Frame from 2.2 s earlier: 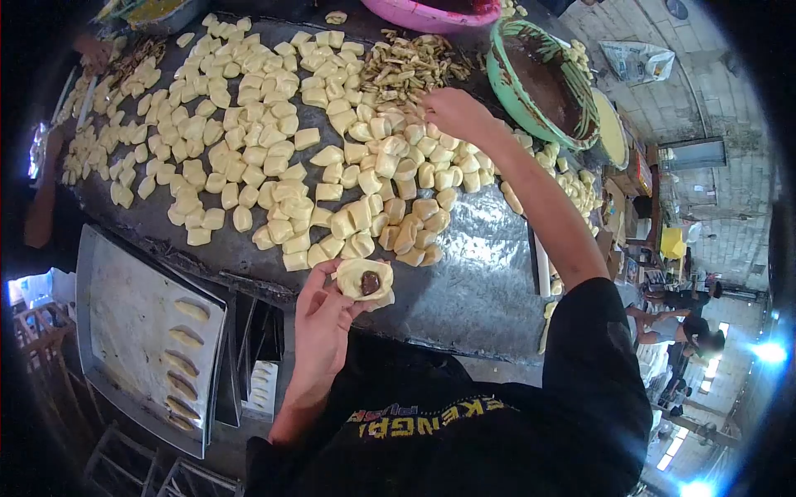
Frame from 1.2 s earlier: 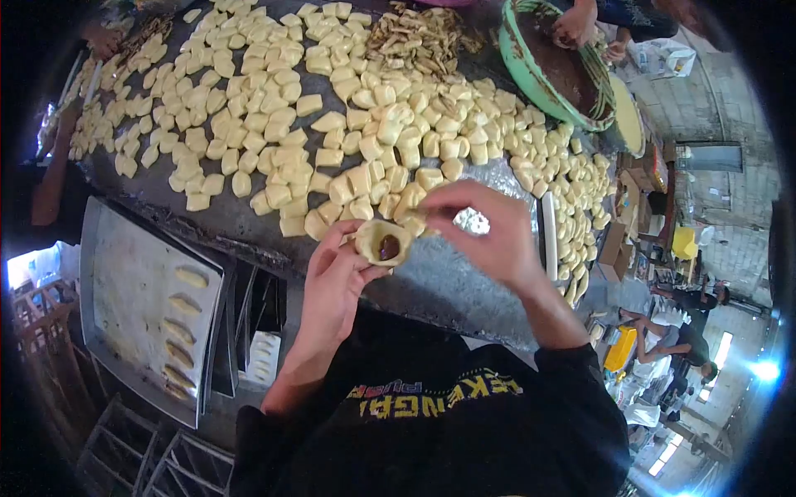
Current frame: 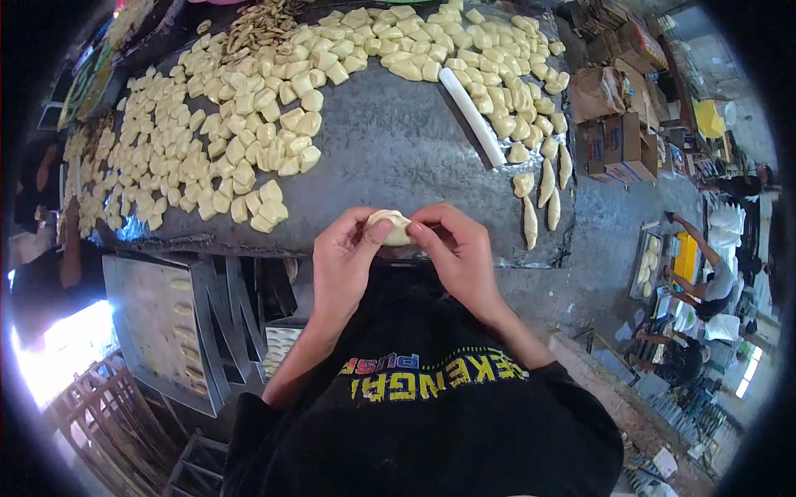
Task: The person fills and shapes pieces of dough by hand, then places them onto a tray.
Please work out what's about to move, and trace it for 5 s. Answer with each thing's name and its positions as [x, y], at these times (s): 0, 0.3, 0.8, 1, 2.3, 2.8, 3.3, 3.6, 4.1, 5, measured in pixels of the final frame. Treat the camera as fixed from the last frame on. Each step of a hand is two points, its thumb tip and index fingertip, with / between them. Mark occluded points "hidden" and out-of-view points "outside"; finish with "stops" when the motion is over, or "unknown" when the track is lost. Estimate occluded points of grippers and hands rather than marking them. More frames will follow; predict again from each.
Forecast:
chocolate-filled dough piece: [389, 227] [352, 202] [418, 255] [442, 268] [415, 187] [409, 194] [411, 180] [412, 183] [411, 195] [414, 201]
white rolling pin: [471, 117] [471, 117] [471, 117] [471, 117] [455, 121] [412, 182] [416, 143] [421, 155] [413, 205] [412, 205]
left hand: [386, 221]/[389, 215] [360, 206]/[363, 200] [405, 253]/[413, 237] [420, 267]/[425, 251] [375, 216]/[369, 181] [381, 199]/[385, 168] [392, 106]/[376, 70] [390, 123]/[375, 86] [381, 213]/[382, 185] [377, 214]/[378, 186]
right hand: [411, 236]/[413, 222] [374, 217]/[376, 200] [431, 249]/[434, 239] [460, 261]/[455, 254] [471, 154]/[479, 143] [432, 192]/[426, 162] [424, 109]/[433, 76] [454, 167]/[449, 152] [460, 221]/[449, 190] [460, 214]/[445, 189]

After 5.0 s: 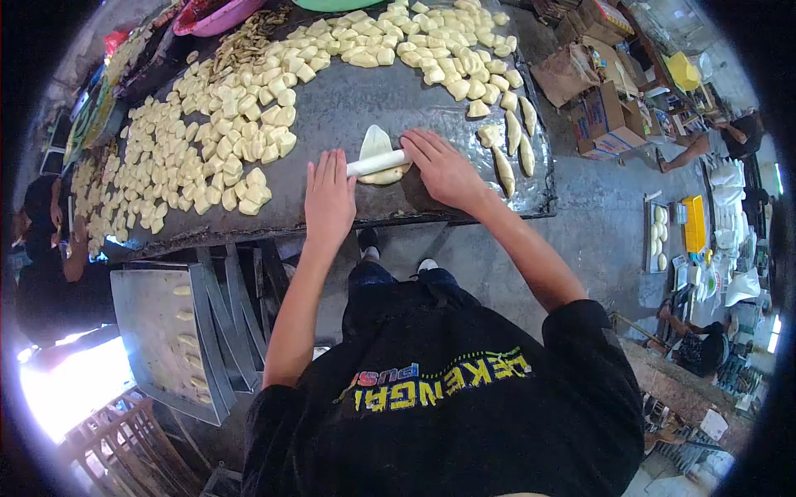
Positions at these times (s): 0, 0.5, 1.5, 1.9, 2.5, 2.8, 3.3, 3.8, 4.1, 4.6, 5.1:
chocolate-filled dough piece: [379, 158] [378, 156] [382, 160] [384, 165] [380, 158] [378, 145] [370, 116] [380, 116] [296, 210] [114, 300] [160, 291]
white rolling pin: [378, 163] [382, 168] [384, 173] [404, 123] [402, 127] [392, 99] [379, 68] stops
left hand: [349, 178]/[344, 150] [351, 187]/[352, 162] [351, 192]/[353, 168] [368, 194]/[363, 167] [367, 176]/[360, 168] [341, 127]/[324, 111] [299, 62]/[285, 45] [291, 205]/[275, 184] [284, 300]/[268, 290] [196, 390]/[187, 383] [185, 391]/[179, 387]
right hand: [426, 165]/[404, 139] [433, 168]/[414, 148] [430, 173]/[410, 153] [439, 140]/[431, 121] [405, 161]/[406, 151] [401, 115]/[403, 105] [384, 104]/[380, 92] [376, 119]/[370, 118] [287, 210]/[283, 207] [112, 317]/[114, 309] [161, 300]/[158, 290]

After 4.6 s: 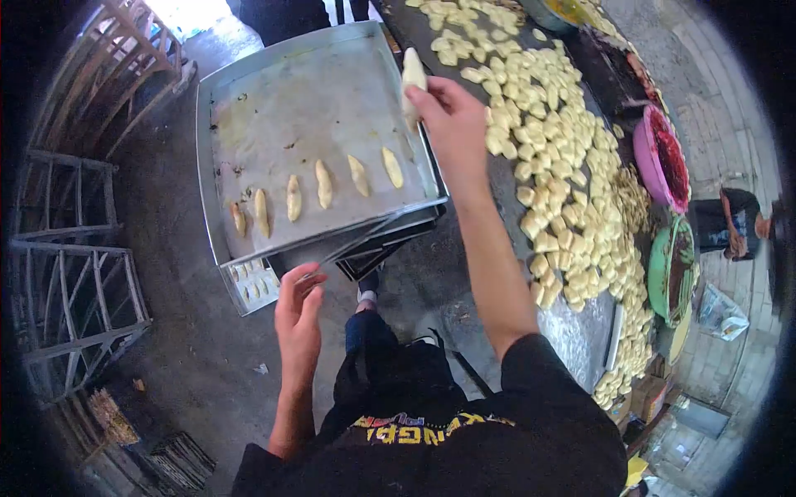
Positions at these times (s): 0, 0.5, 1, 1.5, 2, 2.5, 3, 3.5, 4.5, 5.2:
chocolate-filled dough piece: [413, 84] [371, 116] [376, 121] stops
tapered dough roll: hidden hidden hidden [567, 431] [558, 460] [591, 418] [395, 46] [330, 57] [361, 70] [360, 80]
tapered dough roll: [580, 422] [580, 422] [580, 422] [580, 422] [592, 422] [595, 383] [329, 247] [303, 116] outside [349, 47]
left hand: [322, 293]/[320, 268] [281, 240]/[277, 220] [420, 270]/[425, 251] [583, 430]/[593, 422] [588, 420]/[586, 417] [598, 382]/[602, 378] [324, 242]/[333, 225] [299, 121]/[309, 116] [375, 85]/[358, 72] [363, 87]/[346, 75]
right hand: [407, 98]/[410, 94] [369, 130]/[381, 121] [490, 242]/[502, 228] [570, 435]/[576, 437] [560, 466]/[560, 460] [587, 424]/[593, 409] [391, 55]/[401, 51] [323, 116]/[333, 104] outside [350, 57]/[364, 57]

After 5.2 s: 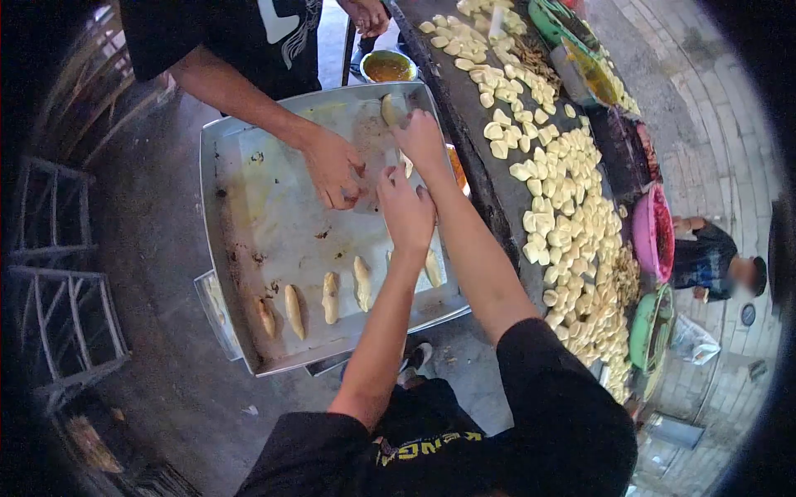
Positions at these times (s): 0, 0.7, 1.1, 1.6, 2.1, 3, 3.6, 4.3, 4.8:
tapered dough roll: [559, 466] [559, 466] [563, 468] outside [593, 369] [505, 52] [361, 118] stops
tapered dough roll: [576, 458] [576, 458] [586, 452] [592, 443] [525, 381] [370, 147] [373, 151] [381, 168] [381, 168]
left hand: [420, 185]/[401, 165] [587, 418]/[593, 408] [578, 459]/[583, 452] [585, 453]/[582, 453] [527, 393]/[529, 383] [385, 160]/[366, 152] [387, 176]/[375, 166] [356, 119]/[342, 119] [472, 180]/[447, 166]
right hand: [393, 127]/[407, 128] [579, 448]/[585, 447] [561, 468]/[564, 469] outside [599, 395]/[603, 376] [484, 73]/[495, 62] [424, 151]/[434, 144] [506, 374]/[510, 367] [582, 391]/[586, 389]

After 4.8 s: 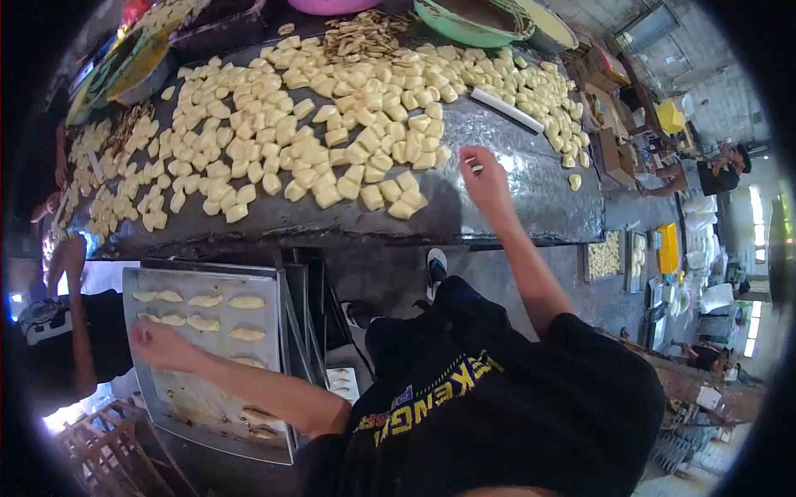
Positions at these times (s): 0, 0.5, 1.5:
plain dough piece: hidden [489, 114] [504, 11]
left hand: [145, 314]/[143, 322] [491, 170]/[479, 159] [493, 103]/[465, 73]
right hand: [456, 164]/[458, 154] [495, 118]/[496, 108] [518, 20]/[507, 11]

